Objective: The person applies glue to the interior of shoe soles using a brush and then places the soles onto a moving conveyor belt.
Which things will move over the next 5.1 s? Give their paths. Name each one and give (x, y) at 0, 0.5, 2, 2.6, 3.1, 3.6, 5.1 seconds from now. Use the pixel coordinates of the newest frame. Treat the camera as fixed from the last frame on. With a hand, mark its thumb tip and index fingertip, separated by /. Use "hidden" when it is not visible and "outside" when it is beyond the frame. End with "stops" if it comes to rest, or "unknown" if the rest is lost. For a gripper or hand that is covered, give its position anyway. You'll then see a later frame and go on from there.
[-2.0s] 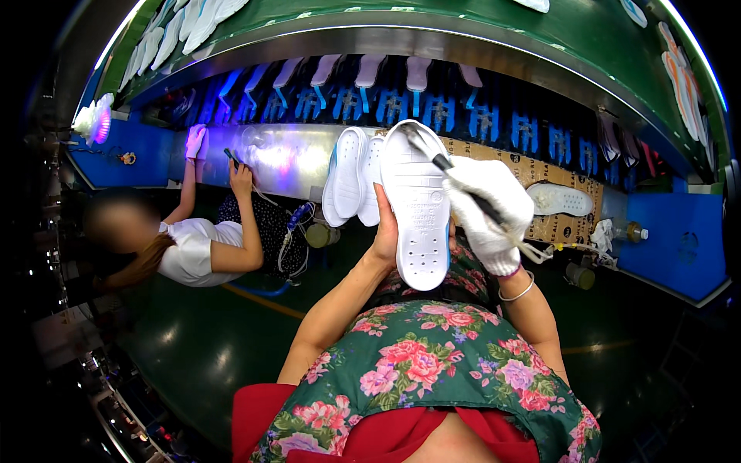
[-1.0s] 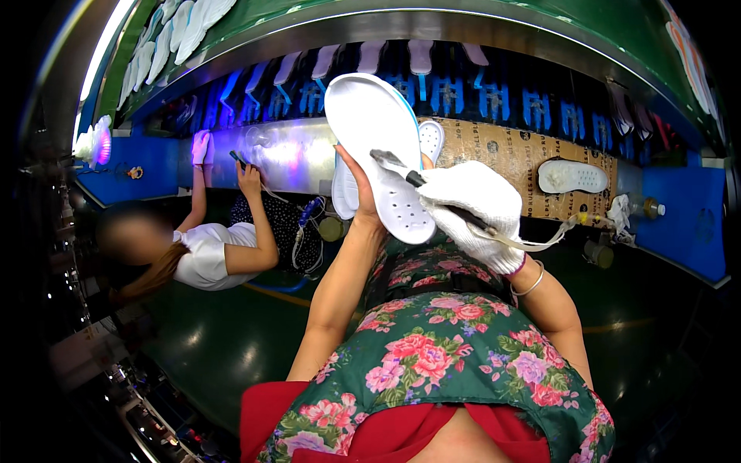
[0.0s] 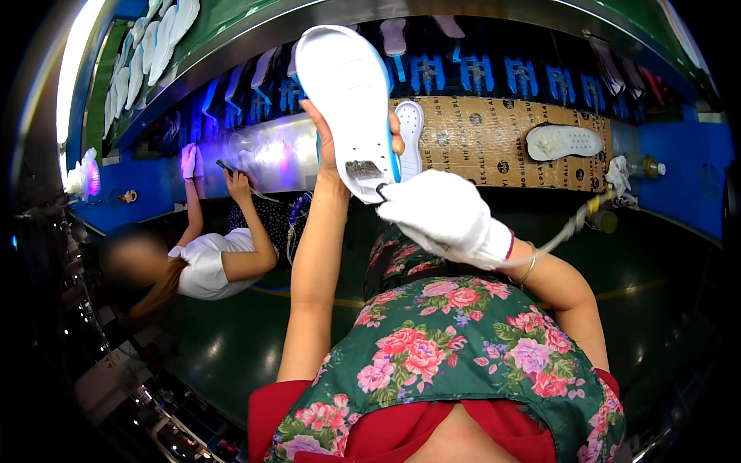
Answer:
glue brush with feed tube: (384, 191) (391, 213) (432, 167) (414, 119) (400, 132) (415, 132) (387, 223)
white sole with blue trim: (351, 113) (400, 124) outside stops
white sole with blue trim: hidden hidden (411, 152) (402, 144) (400, 136) (384, 123) (365, 95)
left hand: (295, 108)/(380, 89) (356, 91)/(428, 108) (362, 165)/(407, 138) (360, 157)/(416, 124) (368, 149)/(427, 120) (350, 138)/(402, 102) (302, 124)/(394, 84)
right hand: (401, 220)/(387, 210) (408, 240)/(392, 234) (445, 186)/(444, 171) (430, 178)/(423, 148) (418, 169)/(417, 144) (428, 171)/(424, 150) (410, 235)/(404, 225)

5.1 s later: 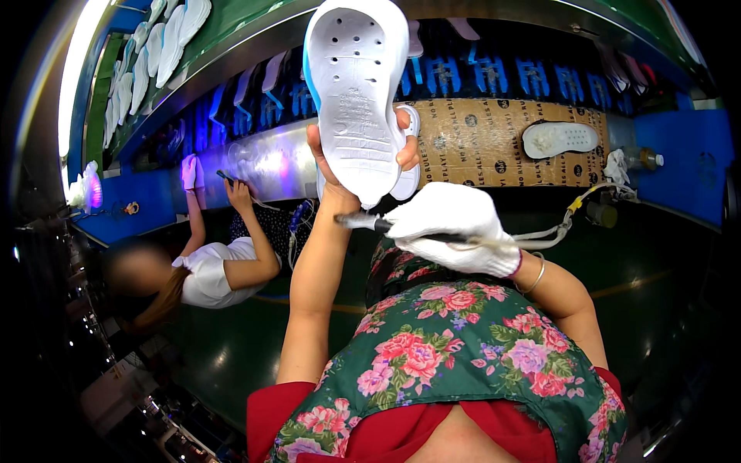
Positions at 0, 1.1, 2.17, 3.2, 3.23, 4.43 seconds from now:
glue brush with feed tube: (383, 225) (387, 214) (460, 142) (433, 150) (432, 149) (427, 164)
white sole with blue trim: (358, 98) (412, 110) (244, 57) hidden hidden outside
white sole with blue trim: hidden hidden hidden (167, 73) (165, 73) (407, 193)
left hand: (297, 129)/(386, 87) (325, 104)/(406, 94) (212, 124)/(314, 34) (207, 33)/(206, 28) (208, 39)/(205, 34) (351, 175)/(439, 177)
right hand: (408, 235)/(400, 225) (412, 232)/(406, 218) (477, 153)/(476, 137) (447, 151)/(448, 140) (448, 150)/(448, 139) (451, 180)/(447, 162)

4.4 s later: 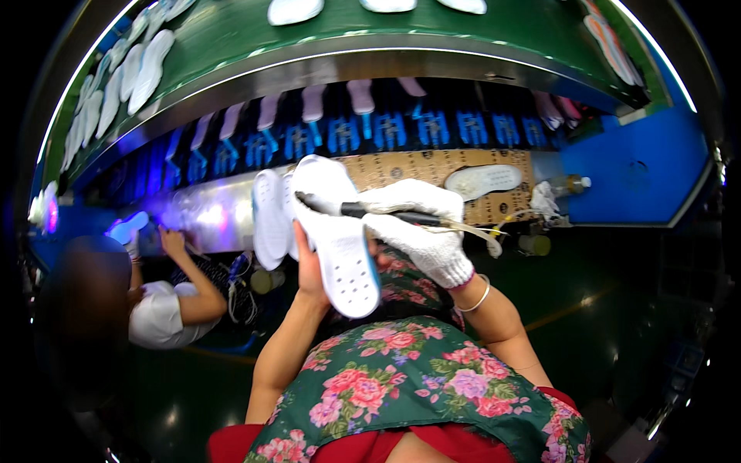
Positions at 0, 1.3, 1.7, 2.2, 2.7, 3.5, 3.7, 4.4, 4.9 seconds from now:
glue brush with feed tube: (353, 210) (317, 237) (309, 255) (301, 267) (293, 254) (313, 129) (296, 150) (313, 159) (294, 187)
white sole with blue trim: (336, 236) (303, 203) (277, 194) (266, 188) (304, 179) (301, 0) stops
white sole with blue trim: hidden hidden hidden hidden hidden (213, 107) (257, 159) (329, 202) (322, 200)
left hand: (288, 223)/(367, 223) (258, 205)/(329, 180) (237, 203)/(314, 181) (227, 183)/(294, 169) (260, 155)/(322, 163) (180, 120)/(217, 87) (206, 184)/(252, 134) (290, 213)/(338, 185) (291, 208)/(345, 184)
right hand: (374, 224)/(371, 207) (339, 258)/(330, 246) (335, 267)/(324, 255) (323, 289)/(308, 281) (312, 276)/(300, 268) (339, 128)/(332, 116) (325, 149)/(319, 132) (330, 191)/(322, 170) (310, 222)/(304, 199)

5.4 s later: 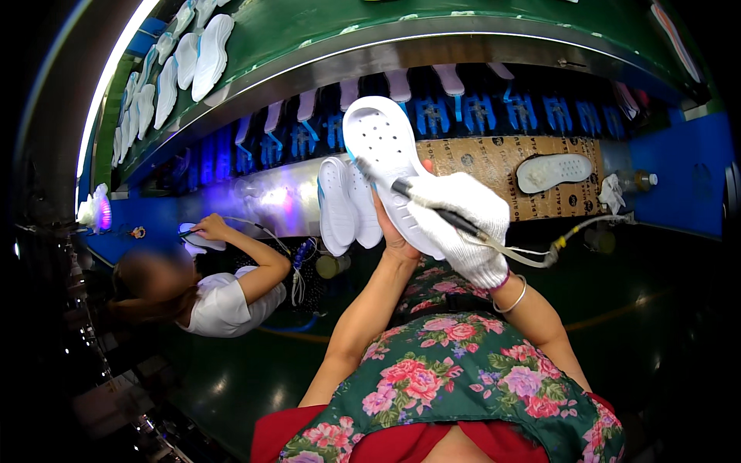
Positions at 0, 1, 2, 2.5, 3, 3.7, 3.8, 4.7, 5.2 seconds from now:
glue brush with feed tube: (403, 186) (393, 212) (375, 267) (387, 245) (383, 220) (429, 199) (428, 198) (346, 216) (356, 196)
white sole with blue trim: (394, 176) (356, 158) (385, 171) (366, 159) (333, 193) hidden hidden outside outside
white sole with blue trim: hidden hidden hidden hidden hidden hidden hidden (358, 256) (363, 226)
left hand: (361, 188)/(408, 155) (313, 174)/(390, 147) (321, 170)/(400, 162) (322, 158)/(386, 143) (308, 198)/(361, 166) (315, 45)/(334, 30) (269, 62)/(262, 48) (333, 193)/(350, 190) (316, 210)/(393, 198)
right hand: (416, 218)/(415, 198) (408, 240)/(402, 229) (400, 283)/(389, 273) (401, 254)/(397, 240) (410, 216)/(403, 203) (442, 202)/(443, 190) (440, 202)/(441, 190) (369, 225)/(364, 205) (377, 214)/(372, 193)

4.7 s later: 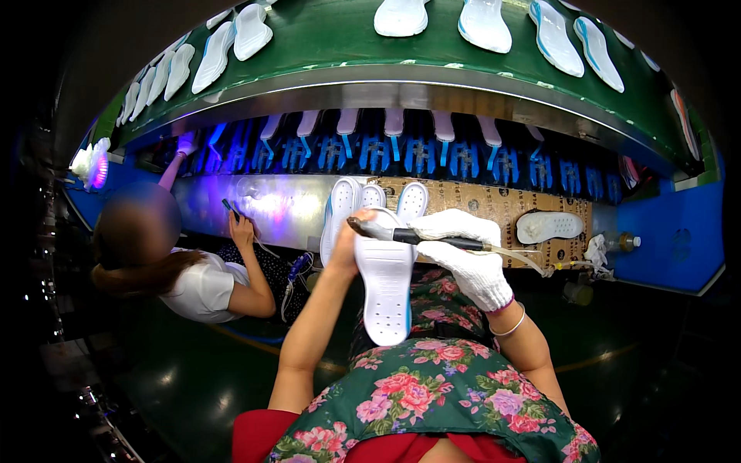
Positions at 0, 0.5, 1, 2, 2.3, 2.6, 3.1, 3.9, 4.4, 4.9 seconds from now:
glue brush with feed tube: (405, 236) (422, 220) (406, 242) (377, 275) (378, 273) (375, 286) (382, 268) (452, 161) (438, 203) (424, 203)
white sole with blue trim: (384, 275) (408, 249) (411, 248) (356, 204) (353, 193) (368, 188) (404, 199) (393, 17) stops
white sole with blue trim: hidden hidden hidden hidden hidden hidden hidden (324, 106) (413, 209) (434, 222)
left hand: (367, 211)/(384, 211) (354, 224)/(433, 227) (365, 223)/(424, 211) (301, 194)/(388, 202) (298, 183)/(373, 173) (319, 161)/(397, 165) (374, 162)/(421, 181) (270, 109)/(328, 70) (360, 211)/(425, 196) (398, 226)/(442, 216)
right hand: (426, 249)/(424, 230) (437, 240)/(438, 221) (428, 257)/(425, 243) (401, 288)/(393, 278) (399, 289)/(392, 280) (396, 299)/(387, 289) (395, 294)/(384, 287) (473, 163)/(461, 146) (454, 222)/(457, 203) (441, 230)/(442, 213)

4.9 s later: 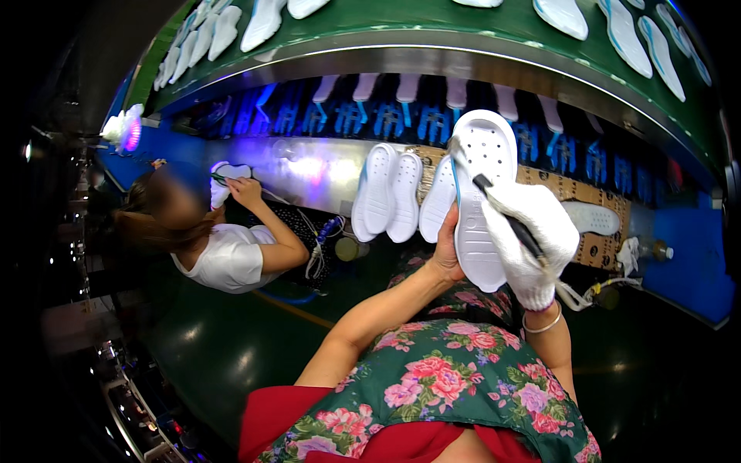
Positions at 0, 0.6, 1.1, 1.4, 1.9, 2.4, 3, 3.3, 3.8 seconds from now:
glue brush with feed tube: (483, 183) (481, 176) (469, 198) (463, 213) (467, 214) (451, 245) (476, 231) (464, 241) (465, 235)
white sole with blue trim: (484, 200) (473, 173) (451, 151) (449, 136) (478, 128) (489, 136) (510, 155) (500, 145) (463, 149)
left hand: (449, 201)/(492, 194) (434, 175)/(486, 159) (405, 160)/(476, 139) (398, 146)/(475, 128) (412, 123)/(495, 124) (408, 109)/(506, 133) (430, 118)/(514, 145) (426, 116)/(503, 136) (416, 131)/(481, 139)
right hand: (497, 212)/(500, 195) (488, 204)/(494, 189) (482, 217)/(485, 200) (481, 227)/(483, 215) (477, 242)/(474, 230) (469, 261)/(466, 249) (480, 265)/(481, 250) (472, 265)/(474, 251) (477, 252)/(480, 237)

